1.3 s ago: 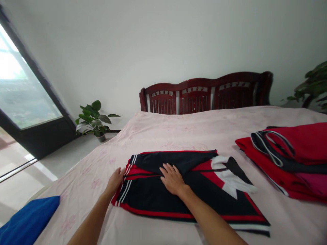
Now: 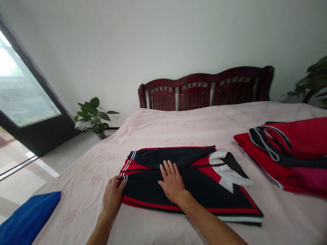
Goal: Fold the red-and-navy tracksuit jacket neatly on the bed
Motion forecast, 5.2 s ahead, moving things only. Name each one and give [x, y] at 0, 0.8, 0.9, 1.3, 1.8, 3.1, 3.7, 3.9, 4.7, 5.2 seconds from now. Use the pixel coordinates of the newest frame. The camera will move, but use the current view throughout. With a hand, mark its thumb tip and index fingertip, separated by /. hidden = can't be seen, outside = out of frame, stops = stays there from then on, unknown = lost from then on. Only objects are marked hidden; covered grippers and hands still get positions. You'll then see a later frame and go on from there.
red-and-navy tracksuit jacket: [185, 181] [177, 182] [178, 182] [180, 182] [181, 182] [174, 181] stops
left hand: [123, 179]/[122, 177] [118, 187]/[119, 178] [111, 192]/[112, 185] [117, 193]/[115, 192] [115, 186]/[114, 188] [138, 197]/[142, 186] [136, 201]/[140, 191] [136, 201]/[140, 190] [136, 201]/[140, 190] [138, 197]/[140, 190]
right hand: [157, 181]/[160, 165] [227, 189]/[223, 182] [228, 190]/[224, 183] [230, 189]/[225, 184] [230, 190]/[225, 184] [230, 200]/[223, 189] [232, 203]/[224, 191] stops

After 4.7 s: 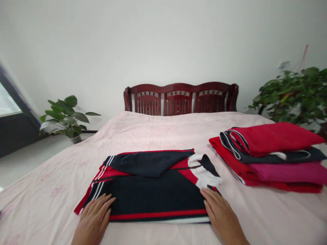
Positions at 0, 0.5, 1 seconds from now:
left hand: [109, 209]/[115, 196] [111, 205]/[115, 197] [132, 157]/[131, 150]
right hand: [205, 201]/[199, 190] [205, 199]/[200, 191] [156, 163]/[157, 153]

